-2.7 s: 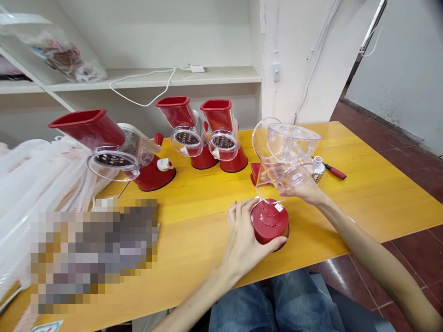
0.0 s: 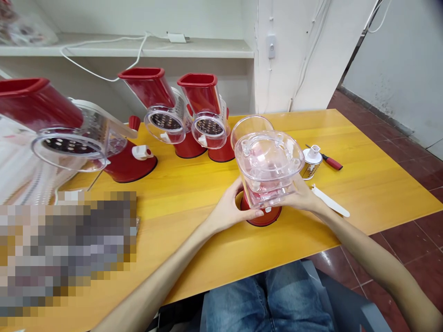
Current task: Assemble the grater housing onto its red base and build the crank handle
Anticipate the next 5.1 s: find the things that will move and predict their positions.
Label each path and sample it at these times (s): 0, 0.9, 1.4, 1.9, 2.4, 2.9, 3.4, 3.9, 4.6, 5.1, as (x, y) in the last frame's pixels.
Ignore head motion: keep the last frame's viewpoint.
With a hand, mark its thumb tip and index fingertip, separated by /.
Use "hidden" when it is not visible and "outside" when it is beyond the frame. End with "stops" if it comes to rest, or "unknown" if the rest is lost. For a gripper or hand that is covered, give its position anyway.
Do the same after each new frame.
clear plastic grater housing: hidden (267, 164) (266, 164) (262, 165) (264, 164) (298, 138) (273, 157) (254, 164) (263, 167) (270, 168)
red round grater base: (262, 210) (262, 211) (263, 212) (263, 212) (263, 211) (263, 201) (265, 210) (265, 216) stops
left hand: (266, 212)/(260, 173) (268, 206)/(259, 184) (267, 205)/(261, 179) (261, 203)/(259, 190) (269, 212)/(261, 179) (270, 219)/(259, 178) (269, 226)/(266, 184) (266, 204)/(257, 186) (263, 208)/(254, 182) (263, 208)/(257, 186)

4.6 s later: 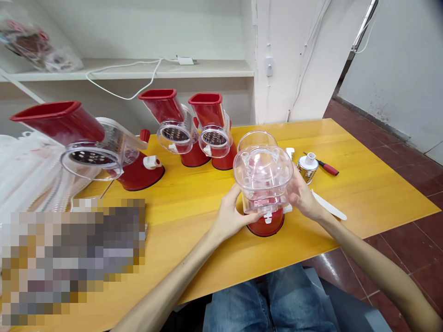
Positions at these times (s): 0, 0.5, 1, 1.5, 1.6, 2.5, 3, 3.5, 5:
clear plastic grater housing: (263, 173) (270, 174) (273, 178) (270, 172) (270, 163) (268, 176) (264, 179) (263, 177) (276, 176)
red round grater base: (266, 220) (266, 222) (266, 224) (266, 220) (265, 214) (266, 222) (267, 224) (266, 224) (275, 220)
left hand: (264, 212)/(255, 188) (264, 212)/(258, 192) (263, 219)/(259, 192) (270, 225)/(264, 189) (268, 225)/(260, 185) (268, 211)/(249, 154) (265, 215)/(250, 157) (254, 213)/(244, 168) (280, 215)/(264, 198)
right hand: (292, 199)/(275, 155) (268, 217)/(278, 157) (271, 218)/(270, 183) (277, 208)/(272, 179) (285, 197)/(276, 176) (266, 189)/(256, 124) (274, 213)/(269, 150) (273, 216)/(275, 166) (268, 216)/(277, 182)

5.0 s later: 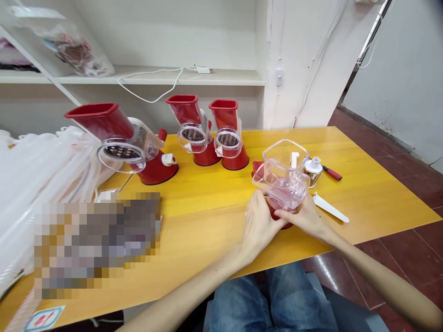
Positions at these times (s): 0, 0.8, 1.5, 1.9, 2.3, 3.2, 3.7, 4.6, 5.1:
clear plastic grater housing: (283, 176) (267, 162) (264, 167) (265, 167) (267, 166) (262, 175) (262, 175) (263, 166) (263, 167)
red round grater base: (281, 216) (265, 202) (266, 204) (266, 204) (267, 206) stops
left hand: (285, 213)/(271, 197) (267, 208)/(263, 180) (271, 210)/(265, 182) (271, 210)/(265, 183) (270, 211)/(265, 181) (266, 212)/(272, 184) (268, 212)/(272, 184) (265, 203)/(260, 183) (269, 205)/(259, 183)
right hand: (275, 213)/(283, 182) (265, 194)/(265, 171) (256, 206)/(265, 170) (265, 206)/(267, 169) (271, 201)/(276, 146) (279, 193)/(266, 161) (279, 197)/(269, 162) (251, 198)/(277, 168) (276, 203)/(266, 156)

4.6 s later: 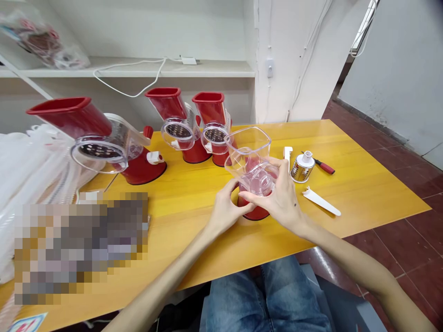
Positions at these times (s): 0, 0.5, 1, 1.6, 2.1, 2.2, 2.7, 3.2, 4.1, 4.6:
left hand: (255, 200)/(250, 180) (259, 201)/(250, 180) (262, 205)/(249, 182) (262, 205)/(250, 182) (265, 204)/(251, 182) (264, 204)/(251, 182) (264, 204)/(250, 181) (264, 204)/(251, 182) (265, 209)/(251, 183) (259, 200)/(251, 177)
right hand: (239, 196)/(266, 164) (265, 200)/(255, 152) (260, 202)/(253, 173) (263, 198)/(254, 151) (264, 199)/(255, 154) (264, 199)/(255, 153) (261, 201)/(259, 158) (257, 200)/(264, 171) (259, 203)/(263, 178) (266, 196)/(265, 147)

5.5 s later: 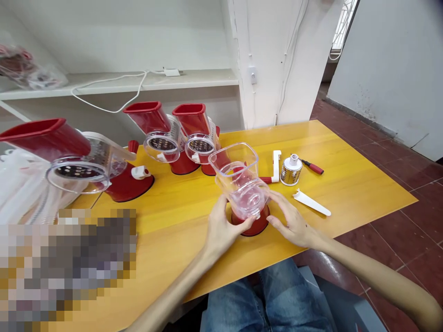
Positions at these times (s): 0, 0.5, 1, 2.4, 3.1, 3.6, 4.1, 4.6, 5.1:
clear plastic grater housing: (239, 181) (217, 183) (202, 177) (187, 168) stops
red round grater base: (252, 221) (237, 221) (225, 214) (214, 207) stops
white flat crank cover: (312, 203) (306, 199) (287, 203) (268, 206) (267, 208) (261, 211) (248, 206) (256, 196) (273, 169)
white crank handle with red grip: (276, 169) (276, 169) (276, 169) (276, 169) (276, 169) (268, 180) (274, 165) (270, 179) (268, 181)
metal grater drum with white cap: (291, 170) (291, 170) (291, 170) (297, 157) (293, 155) stops
left hand: (253, 213)/(239, 198) (229, 215)/(225, 196) (218, 206)/(205, 193) (267, 213)/(265, 205) (263, 209)/(256, 207) (264, 202)/(254, 203) (257, 194)/(254, 198) (260, 194)/(257, 194) (281, 163)/(268, 166)
right hand: (268, 219)/(263, 193) (300, 202)/(302, 189) (292, 208)/(288, 206) (289, 164)/(302, 148) (276, 171)/(279, 172) (278, 170)/(277, 172) (274, 173)/(280, 168) (274, 183)/(272, 175) (275, 183)/(276, 183)

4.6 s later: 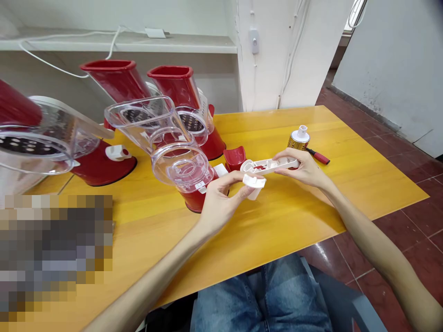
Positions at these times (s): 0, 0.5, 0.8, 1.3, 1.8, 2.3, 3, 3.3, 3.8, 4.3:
white flat crank cover: (254, 185) (277, 152) (289, 139) (300, 127) (278, 141) (283, 160) (275, 167) (275, 167) (273, 169) (276, 168)
white crank handle with red grip: (271, 166) (269, 168) (271, 158) (276, 176) (273, 176) (276, 177) (269, 173) (269, 175) stops
left hand: (258, 183)/(255, 183) (287, 146)/(270, 149) (270, 167)/(267, 146) (261, 174)/(255, 180) (251, 169)/(253, 178) (262, 185)/(252, 165) (260, 183)/(250, 165) (262, 184)/(251, 169) (259, 182)/(249, 170) (262, 185)/(253, 170)
right hand: (275, 171)/(273, 162) (277, 171)/(277, 171) (288, 151)/(285, 160) (298, 139)/(296, 147) (288, 148)/(291, 155) (290, 151)/(300, 159) (280, 160)/(284, 171) (278, 160)/(284, 168) (279, 161)/(283, 163) (278, 172)/(275, 166)

